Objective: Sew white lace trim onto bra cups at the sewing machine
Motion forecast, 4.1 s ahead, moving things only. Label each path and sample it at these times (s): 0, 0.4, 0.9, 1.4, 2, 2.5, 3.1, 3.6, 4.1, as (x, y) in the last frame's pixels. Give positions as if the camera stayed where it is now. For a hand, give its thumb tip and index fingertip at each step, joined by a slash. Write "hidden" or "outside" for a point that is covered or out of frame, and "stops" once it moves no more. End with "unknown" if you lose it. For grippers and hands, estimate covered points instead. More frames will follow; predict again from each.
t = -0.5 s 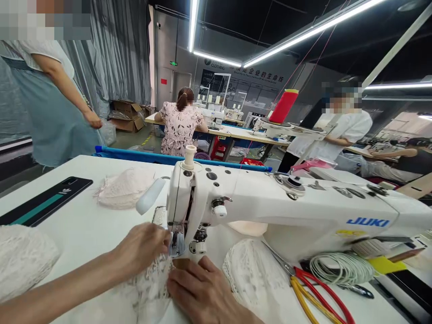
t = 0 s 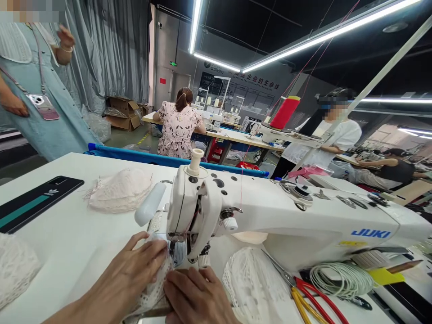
white lace bra cup: (154, 274) (153, 269) (138, 261) (144, 253) (146, 249) (141, 243) (136, 246) (134, 252) (136, 248)
left hand: (152, 263)/(168, 263) (164, 257)/(165, 246) (129, 306)/(143, 294) (158, 277)/(166, 276) (158, 283)/(169, 275) (155, 259)/(160, 273) (150, 269)/(167, 267) unknown
right hand: (162, 310)/(166, 286) (161, 308)/(168, 273) (163, 312)/(166, 276) (162, 323)/(169, 277) (177, 283)/(174, 268) (174, 271)/(168, 268) (173, 270)/(169, 269) (171, 278)/(174, 278) (170, 277)/(176, 282)

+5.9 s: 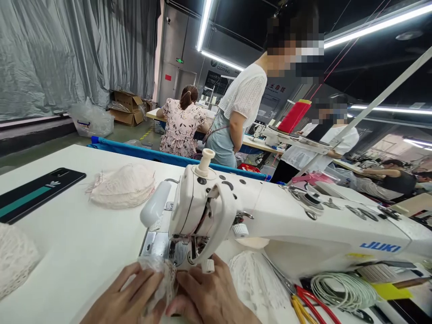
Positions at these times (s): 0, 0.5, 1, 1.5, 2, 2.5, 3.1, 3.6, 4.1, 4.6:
white lace bra cup: (157, 274) (159, 262) (158, 256) (158, 257) (157, 254) (158, 248) (156, 243) (155, 243) (142, 281) outside
left hand: (160, 296)/(171, 296) (174, 314)/(176, 270) (168, 298)/(166, 298) (169, 302)/(167, 294) (169, 310)/(173, 284) (162, 297)/(174, 279) (169, 296)/(174, 275) unknown
right hand: (170, 310)/(180, 286) (173, 293)/(178, 269) (173, 294)/(178, 300) (172, 294)/(178, 302) (166, 310)/(180, 310) (166, 296)/(177, 274) (177, 289)/(177, 268) (175, 281)/(179, 265) (176, 277)/(182, 275) outside/(146, 303)

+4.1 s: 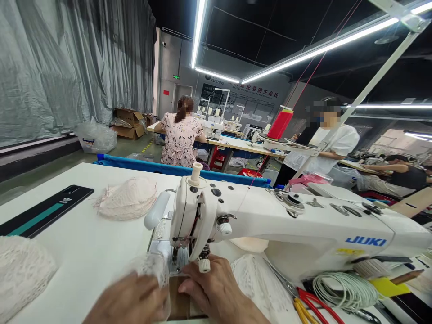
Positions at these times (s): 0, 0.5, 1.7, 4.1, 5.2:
white lace bra cup: (148, 284) outside outside (134, 281) (129, 278)
right hand: (179, 280)/(185, 280) outside/(152, 304) (168, 323)/(168, 318) (169, 287)/(165, 290) (182, 277)/(170, 258)

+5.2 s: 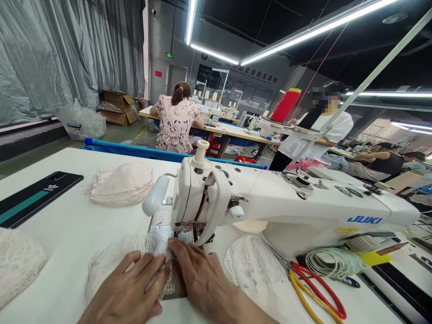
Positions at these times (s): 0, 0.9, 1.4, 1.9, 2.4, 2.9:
white lace bra cup: (128, 265) (126, 256) (127, 254) (128, 253) (130, 252) (129, 250)
left hand: (160, 289)/(168, 270) (159, 263)/(168, 261) (165, 272)/(172, 265) (169, 277)/(171, 266) (161, 277)/(169, 276) (160, 278)/(170, 279)
right hand: (184, 262)/(171, 245) (181, 276)/(175, 283) (187, 276)/(180, 287) (184, 276)/(185, 286) (185, 275)/(178, 282) (183, 278)/(179, 279)

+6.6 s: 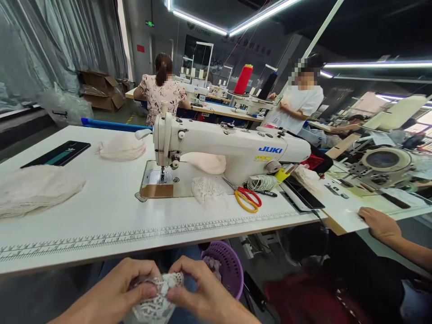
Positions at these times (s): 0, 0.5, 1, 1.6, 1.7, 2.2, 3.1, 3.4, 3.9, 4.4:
white lace bra cup: (157, 299) (160, 308) (160, 266) (159, 206) (161, 206) (160, 201) (160, 201) (160, 201) (158, 197) (161, 189)
left hand: (164, 284)/(153, 300) (167, 308)/(157, 314) (155, 239)/(149, 248) (145, 182)/(149, 187) (153, 185)/(154, 188) (157, 186)/(152, 193) (153, 192)/(154, 192) (151, 187)/(156, 191) (149, 188)/(157, 193) (157, 171)/(157, 180)
right hand: (170, 300)/(169, 283) (165, 310)/(176, 297) (168, 266)/(181, 267) (173, 191)/(172, 193) (172, 185)/(169, 184) (167, 185)/(167, 189) (167, 186)/(163, 191) (165, 187)/(161, 190) (161, 190)/(164, 194) (169, 185)/(168, 175)

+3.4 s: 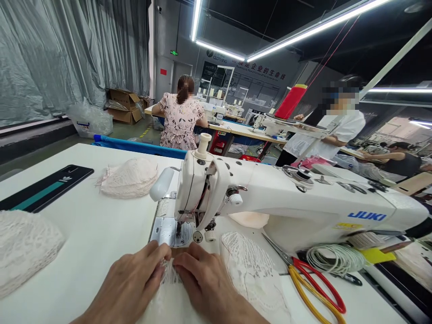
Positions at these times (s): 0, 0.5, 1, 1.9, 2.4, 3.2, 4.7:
white lace bra cup: (169, 297) (167, 289) (172, 259) (179, 258) (177, 257) stops
left hand: (157, 259)/(164, 265) (154, 263)/(165, 270) (168, 223)/(168, 237) (170, 272)/(176, 272) (161, 263)/(168, 274) (171, 271)/(174, 281) (170, 281)/(176, 285)
right hand: (181, 263)/(172, 266) (174, 280)/(178, 280) (184, 249)/(184, 231) (185, 275)/(184, 286) (180, 279)/(181, 282) (184, 282)/(185, 297) (177, 294)/(181, 301)

